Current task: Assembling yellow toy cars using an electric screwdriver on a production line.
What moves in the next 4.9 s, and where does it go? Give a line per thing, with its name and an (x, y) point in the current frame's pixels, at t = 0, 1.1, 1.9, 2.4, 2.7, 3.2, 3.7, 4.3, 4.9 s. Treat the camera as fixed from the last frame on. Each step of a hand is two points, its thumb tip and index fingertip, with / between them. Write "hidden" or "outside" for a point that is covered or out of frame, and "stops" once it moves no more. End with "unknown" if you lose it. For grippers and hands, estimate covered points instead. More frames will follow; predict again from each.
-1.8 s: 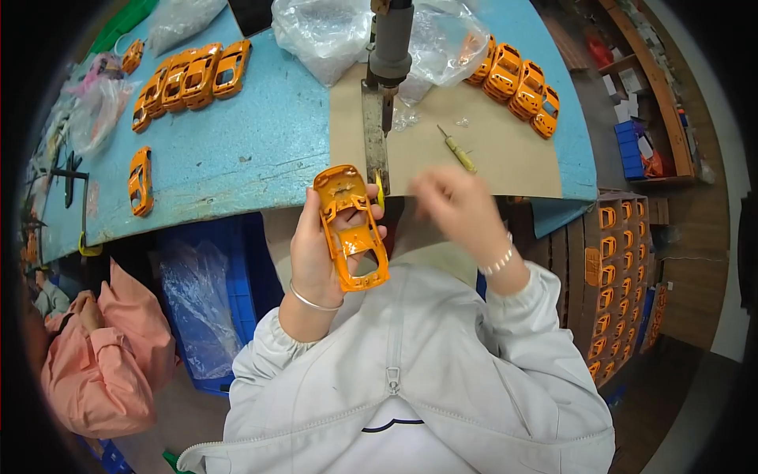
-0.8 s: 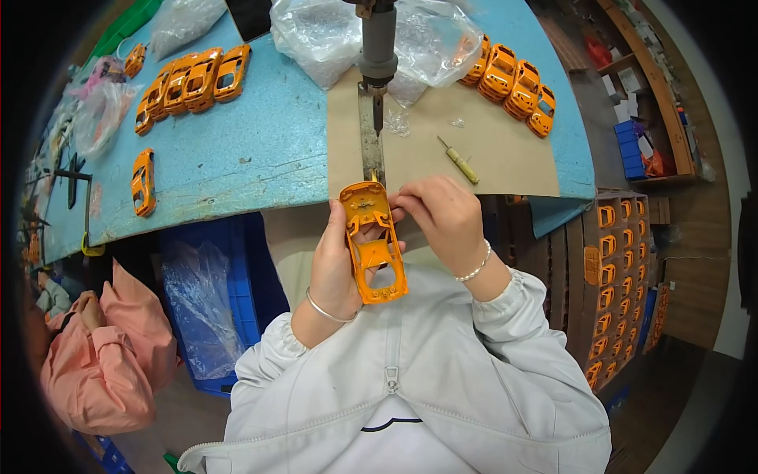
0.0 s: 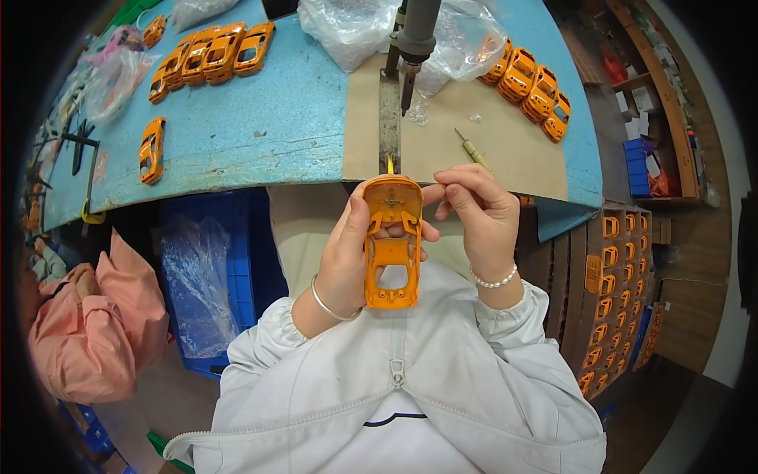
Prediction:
orange toy car body shell: (392, 242) (417, 261) (378, 225) (425, 180) (431, 177) (425, 177) (179, 130) (172, 145) (172, 145)
orange toy car body shell: (558, 117) (558, 117) (558, 117) (558, 117) (558, 117) (558, 117) (562, 117) (456, 235) (397, 248)
left hand: (353, 193)/(403, 189) (427, 286)/(409, 241) (357, 180)/(378, 171) (381, 148)/(402, 114) (385, 150)/(406, 111) (384, 156)/(403, 121) (185, 137)/(170, 120) (447, 235)/(461, 185) (392, 224)/(404, 208)
right hand: (449, 185)/(439, 177) (445, 264)/(429, 250) (411, 227)/(405, 239) (486, 188)/(441, 232) (492, 185)/(448, 234) (473, 186)/(439, 221) (554, 137)/(562, 124) (461, 232)/(445, 215) (450, 86)/(456, 83)

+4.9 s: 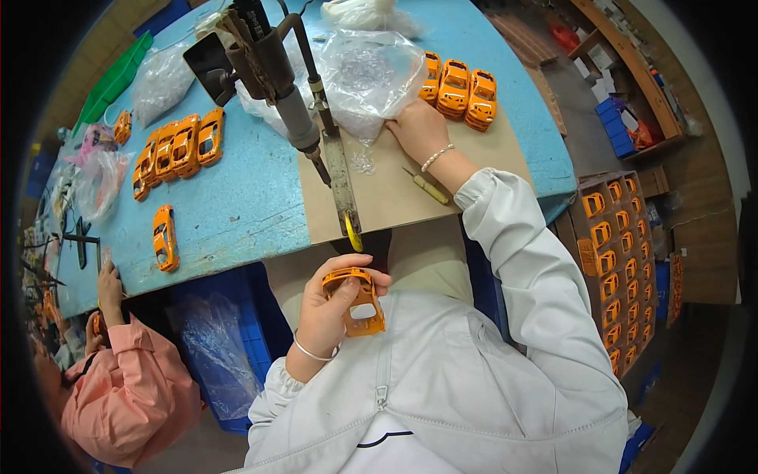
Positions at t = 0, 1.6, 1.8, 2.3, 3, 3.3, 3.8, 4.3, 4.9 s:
orange toy car body shell: (356, 301) (375, 299) (374, 303) (330, 303) (337, 271) (338, 237) (355, 236) (364, 233) (334, 274)
left hand: (357, 276)/(366, 259) (389, 289)/(376, 275) (400, 294)/(377, 275) (395, 297)/(384, 284) (331, 236)/(324, 239) (307, 204)/(326, 199) (301, 206)/(333, 181) (308, 210)/(337, 184) (318, 237)/(329, 230)
right hand: (393, 122)/(399, 117) (424, 270)/(416, 265) (407, 298)/(397, 291) (401, 298)/(397, 287) (380, 277)/(374, 282) (383, 241)/(377, 270) (422, 223)/(407, 276) (429, 215)/(414, 270) (430, 148)/(429, 140)

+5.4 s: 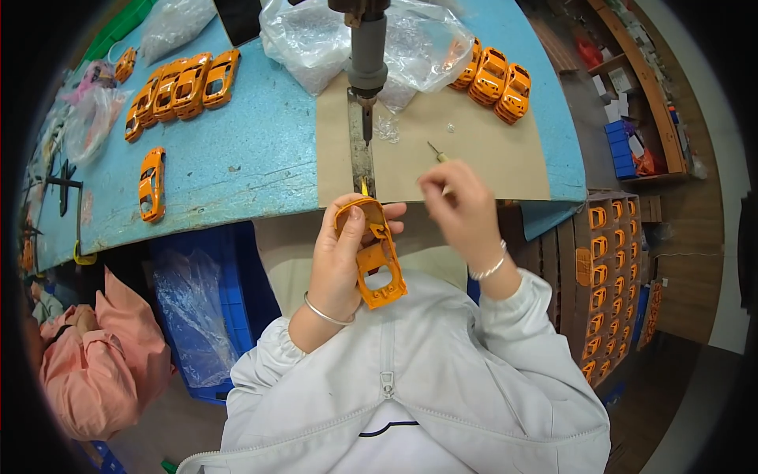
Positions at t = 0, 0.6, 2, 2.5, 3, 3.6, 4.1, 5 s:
orange toy car body shell: (372, 254) (373, 264) (350, 261) (379, 206) (381, 211) (207, 173) (171, 184) (171, 184)
orange toy car body shell: (515, 91) (515, 91) (515, 91) (515, 91) (515, 91) (515, 91) (534, 100) (359, 261)
left hand: (356, 206)/(370, 199) (350, 207)/(372, 209) (353, 238)/(351, 221) (311, 150)/(354, 152) (305, 157)/(353, 149) (215, 169)/(204, 153) (233, 194)/(229, 172) (348, 222)/(365, 211)
right hand: (428, 186)/(429, 178) (416, 231)/(413, 221) (393, 265)/(390, 265) (435, 204)/(409, 254) (437, 209)/(414, 258) (490, 145)/(489, 132) (522, 126)/(534, 103) (453, 132)/(455, 126)

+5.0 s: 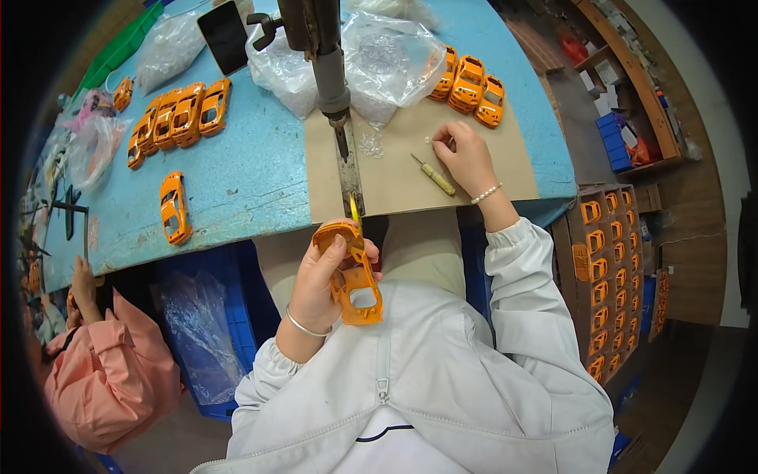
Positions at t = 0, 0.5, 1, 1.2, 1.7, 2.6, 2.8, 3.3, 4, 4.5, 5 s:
orange toy car body shell: (351, 271) (372, 265) (363, 274) (367, 294) (372, 313) (354, 217) (364, 217) (359, 220) (354, 239) (352, 249) (361, 261)
left hand: (338, 236)/(354, 225) (359, 219)/(379, 217) (356, 241)/(369, 231) (391, 288)/(374, 255) (397, 305)/(382, 285) (291, 173)/(338, 165) (296, 171)/(346, 166) (298, 175)/(341, 165) unknown
right hand: (438, 142)/(439, 137) (437, 176)/(431, 173) (405, 235)/(405, 226) (410, 262)/(405, 253) (395, 303)/(390, 291) (402, 216)/(383, 260) (418, 216)/(397, 265) (411, 222)/(392, 267) (392, 141)/(387, 135) (395, 180)/(393, 176) (395, 209)/(390, 206)

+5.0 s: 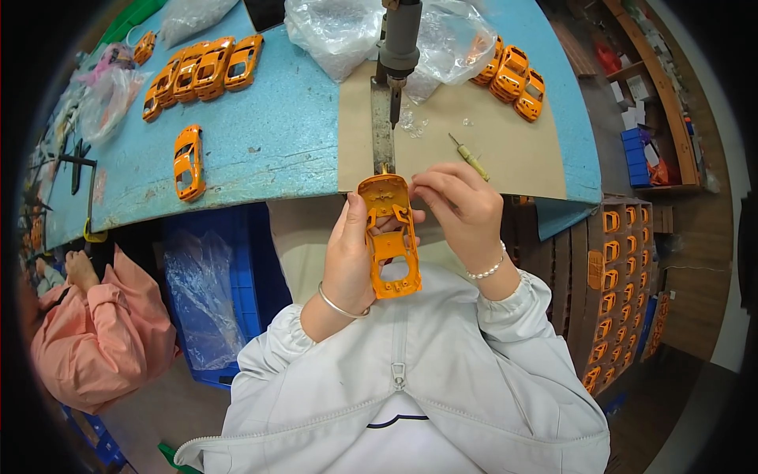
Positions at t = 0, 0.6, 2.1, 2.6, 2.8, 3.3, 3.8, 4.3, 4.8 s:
orange toy car body shell: (188, 164) (188, 164) (188, 164) (188, 164) (188, 164) (187, 148) (132, 170) stops
orange toy car body shell: (390, 236) (414, 257) (398, 185) (412, 188) (401, 195) (229, 135) (153, 166) stops
orange toy car body shell: (531, 95) (531, 95) (531, 95) (531, 95) (531, 95) (531, 95) (536, 94) (439, 243) (392, 252)
left hand: (350, 189)/(395, 191) (424, 279)/(411, 246) (362, 151)/(388, 129) (375, 165)/(392, 125) (366, 178)/(391, 141) (233, 147)/(223, 128) (191, 160)/(183, 142) (435, 251)/(445, 194) (379, 208)/(397, 204)
right hand: (428, 186)/(424, 182) (443, 262)/(437, 253) (454, 199)/(419, 239) (478, 202)/(437, 250) (466, 203)/(428, 245) (424, 225)/(403, 225) (527, 115)/(537, 97) (464, 227)/(439, 218) (464, 120)/(469, 120)

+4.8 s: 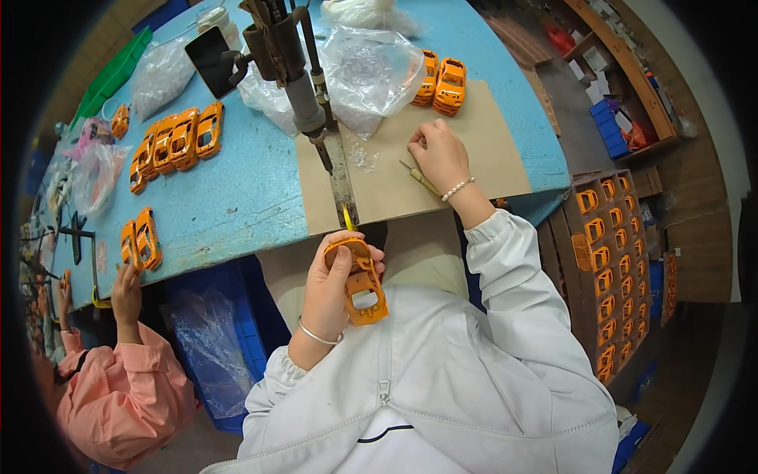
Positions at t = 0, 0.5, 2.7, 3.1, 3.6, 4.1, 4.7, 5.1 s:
orange toy car body shell: (359, 281) (359, 277) (325, 245) (325, 224) (333, 233) (325, 259) (349, 262) (345, 271)
left hand: (342, 244)/(360, 237) (345, 237)/(365, 233) (295, 203)/(321, 200) (285, 182)/(332, 175) (296, 197)/(341, 192) (289, 233)/(326, 215) (316, 230)/(355, 216) (314, 231)/(359, 226)
right hand: (415, 143)/(420, 142) (398, 225)/(395, 219) (363, 251)/(368, 278) (403, 202)/(387, 253) (401, 209)/(382, 260) (383, 153)/(382, 149) (379, 214)/(378, 208) (388, 230)/(383, 225)

